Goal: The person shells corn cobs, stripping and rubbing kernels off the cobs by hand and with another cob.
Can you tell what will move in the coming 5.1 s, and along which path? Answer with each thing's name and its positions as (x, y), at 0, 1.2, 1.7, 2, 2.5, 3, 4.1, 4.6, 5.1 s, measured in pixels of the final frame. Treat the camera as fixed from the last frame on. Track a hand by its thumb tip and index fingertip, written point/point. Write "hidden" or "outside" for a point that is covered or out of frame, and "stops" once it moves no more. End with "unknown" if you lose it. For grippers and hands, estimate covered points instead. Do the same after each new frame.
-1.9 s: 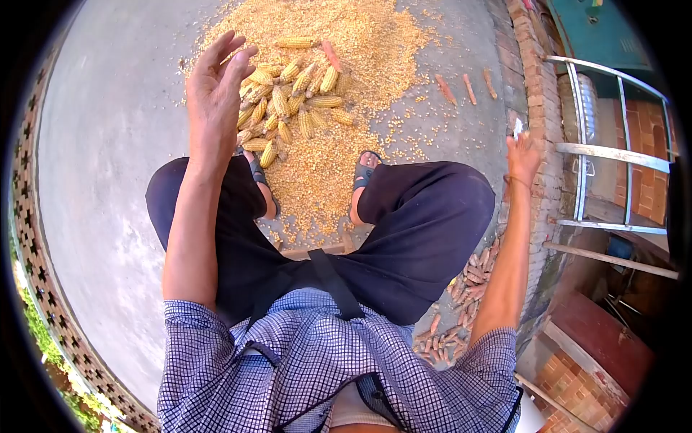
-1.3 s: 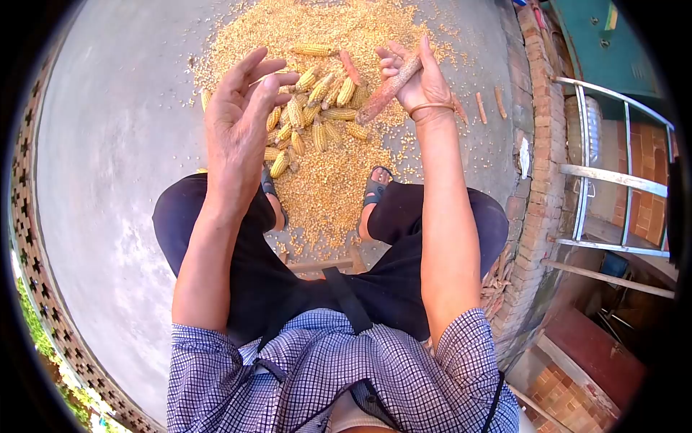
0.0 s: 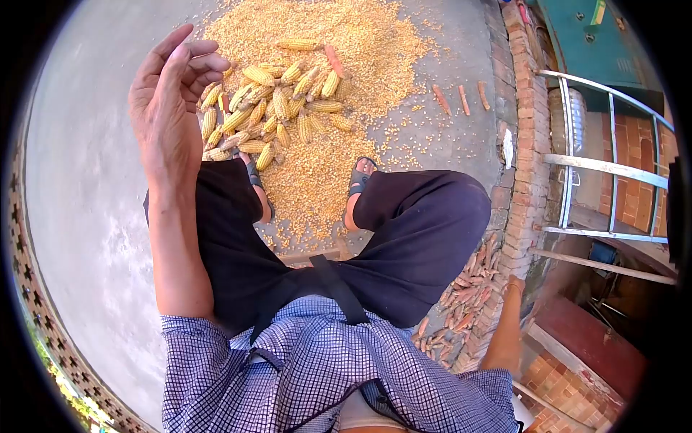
reddish bare corn cob: (334, 61) (326, 51) (326, 66) (322, 27) (263, 78) (382, 115) (334, 122) (326, 68) outside
yellow ear of corn: (341, 122) (341, 122) (341, 122) (341, 122) (341, 122) (341, 122) (330, 131) (300, 73) (288, 60)
left hand: (179, 46)/(194, 30) (188, 57)/(187, 45) (187, 56)/(189, 44) (207, 51)/(218, 39) (261, 48)/(263, 40) (240, 43)/(241, 32) (226, 43)/(244, 27) (221, 49)/(229, 37) (307, 81)/(288, 55)
right hand: (509, 273)/(510, 277) (332, 79)/(329, 47) (329, 84)/(333, 83) (325, 65)/(317, 55) (285, 115)/(267, 106) (364, 118)/(373, 121) (330, 136)/(336, 134) (313, 78)/(313, 69) (412, 7)/outside

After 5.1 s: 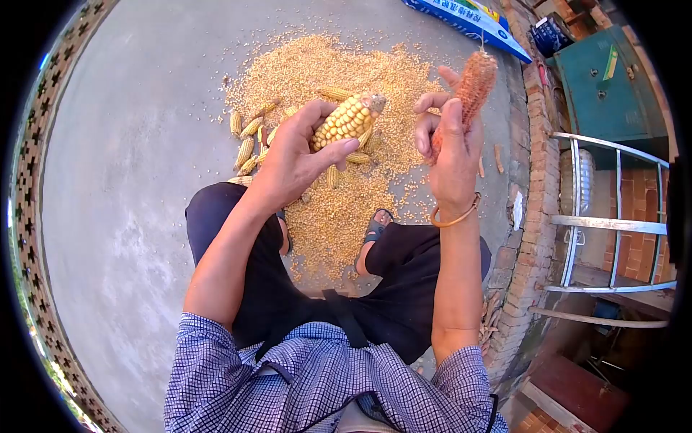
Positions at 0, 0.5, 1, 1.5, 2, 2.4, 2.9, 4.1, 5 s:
reddish bare corn cob: (465, 100) (454, 128) (443, 143) (421, 155) (400, 147) (431, 157) (410, 142) (410, 154) (425, 157)
yellow ear of corn: (346, 122) (367, 129) (367, 133) (387, 169) (384, 176) (395, 164) (384, 171) (384, 167) (393, 165)
left hand: (358, 142)/(344, 117) (353, 124)/(377, 126) (336, 117)/(382, 146) (399, 176)/(395, 174) (385, 200)/(383, 172) (400, 190)/(394, 171) (389, 191)/(387, 167) (376, 187)/(378, 156) (377, 187)/(387, 142)
right hand: (441, 98)/(432, 74) (435, 121)/(432, 106) (427, 127)/(420, 112) (384, 150)/(397, 127) (384, 146)/(398, 144) (411, 134)/(399, 132) (390, 129)/(391, 140) (386, 135)/(393, 137) (410, 127)/(397, 136)

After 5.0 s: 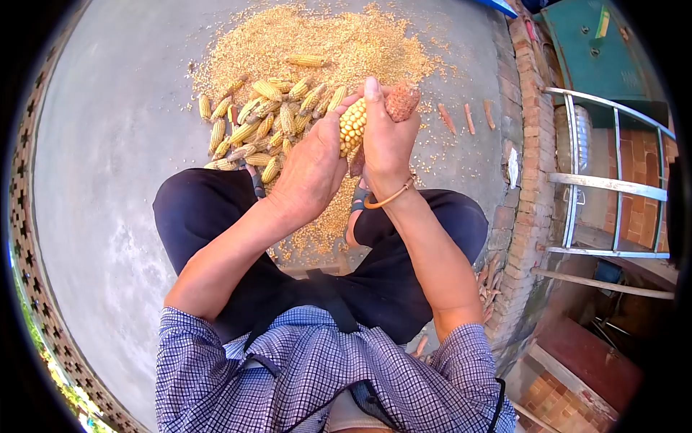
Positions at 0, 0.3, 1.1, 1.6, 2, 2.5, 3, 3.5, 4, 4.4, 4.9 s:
reddish bare corn cob: (394, 113) (395, 102) (357, 102) (345, 124) (405, 100) (361, 97) (357, 130) (359, 97) (374, 104) (378, 99) (383, 97)
yellow ear of corn: (351, 126) (342, 111) (337, 139) (326, 134) (338, 114) (338, 137) (330, 117) (340, 143) (343, 127) (341, 113) (348, 113)
left hand: (341, 153)/(347, 100) (350, 138)/(352, 129) (357, 151)/(354, 123) (353, 160)/(350, 140) (349, 150)/(346, 130) (352, 159)/(349, 138) (345, 151)/(342, 140) (346, 164)/(345, 137) (333, 155)/(333, 132) (326, 108)/(340, 127) (345, 117)/(345, 124)
right hand: (370, 78)/(357, 91) (381, 66)/(364, 82) (342, 98)/(354, 100) (330, 122)/(338, 103) (358, 80)/(363, 71) (340, 95)/(354, 96) (325, 122)/(333, 92) (332, 93)/(347, 112) (350, 90)/(358, 94) (356, 70)/(348, 81) (367, 73)/(368, 84)

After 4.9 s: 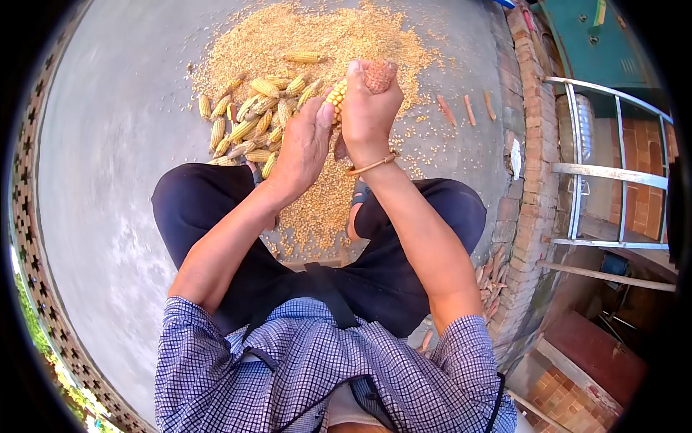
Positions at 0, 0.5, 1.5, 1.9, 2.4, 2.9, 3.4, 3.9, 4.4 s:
reddish bare corn cob: (370, 84) (347, 81) (368, 76) (345, 84) (367, 72) (369, 83) (374, 90) (371, 84) (359, 84)
yellow ear of corn: (336, 102) (315, 92) (331, 98) (314, 96) (326, 89) (332, 96) (336, 101) (335, 102) (322, 100)
left hand: (333, 105)/(334, 113) (304, 86)/(321, 108) (319, 96)/(333, 118) (300, 86)/(315, 113) (306, 89)/(323, 111) (332, 108)/(336, 104) (321, 91)/(341, 112) (343, 104)/(334, 85) (306, 84)/(327, 115)
right hand: (353, 62)/(355, 73) (318, 62)/(339, 52) (347, 60)/(356, 71) (308, 74)/(336, 57) (337, 47)/(339, 55) (340, 62)/(353, 58) (350, 55)/(345, 52) (344, 65)/(354, 68) (329, 60)/(337, 59)

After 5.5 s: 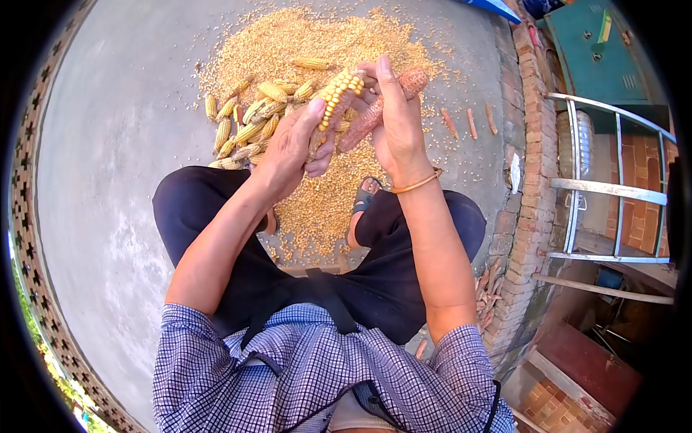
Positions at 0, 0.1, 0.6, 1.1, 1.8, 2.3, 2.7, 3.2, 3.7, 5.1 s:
reddish bare corn cob: (379, 110) (378, 112) (411, 99) (377, 125) (366, 120) (392, 100) (362, 117) (373, 104) (377, 94) (355, 101)
yellow ear of corn: (337, 100) (340, 102) (361, 122) (354, 113) (343, 110) (352, 123) (337, 108) (338, 104) (340, 114) (346, 93)
left hand: (322, 98)/(339, 124) (334, 103)/(341, 122) (371, 142)/(354, 144) (352, 126)/(331, 128) (339, 122)/(326, 110) (343, 117)/(354, 140) (317, 97)/(331, 89) (320, 93)/(336, 119) (328, 101)/(337, 132) (329, 98)/(346, 113)
right hand: (386, 63)/(360, 70) (381, 62)/(359, 70) (385, 73)/(374, 88) (373, 72)/(359, 84) (371, 67)/(350, 82) (363, 82)/(356, 90) (356, 69)/(340, 75) (358, 65)/(345, 78) (350, 75)/(353, 97) (331, 86)/(349, 86)

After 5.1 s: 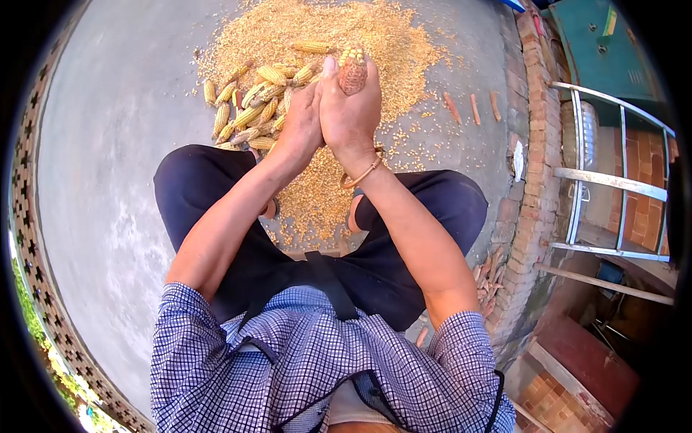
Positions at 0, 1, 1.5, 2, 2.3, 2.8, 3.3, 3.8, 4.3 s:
reddish bare corn cob: (353, 78) (364, 73) (356, 89) (374, 86) (376, 81) (387, 67) (368, 86) (381, 62) (352, 93)
yellow ear of corn: (344, 69) (347, 65) (336, 82) (342, 87) (346, 80) (346, 93) (335, 89) (341, 91) (322, 81)
left hand: (326, 74)/(343, 91) (337, 79)/(352, 89) (339, 92)/(330, 70) (328, 84)/(337, 108) (342, 94)/(341, 101) (347, 110)/(347, 121) (334, 116)/(316, 97) (346, 114)/(347, 122) (305, 72)/(331, 92)
right hand: (327, 62)/(347, 63) (340, 56)/(353, 69) (345, 40)/(335, 58) (368, 37)/(358, 58) (374, 31)/(348, 50) (373, 37)/(358, 59) (355, 42)/(342, 58) (354, 34)/(346, 58) (338, 42)/(316, 45)

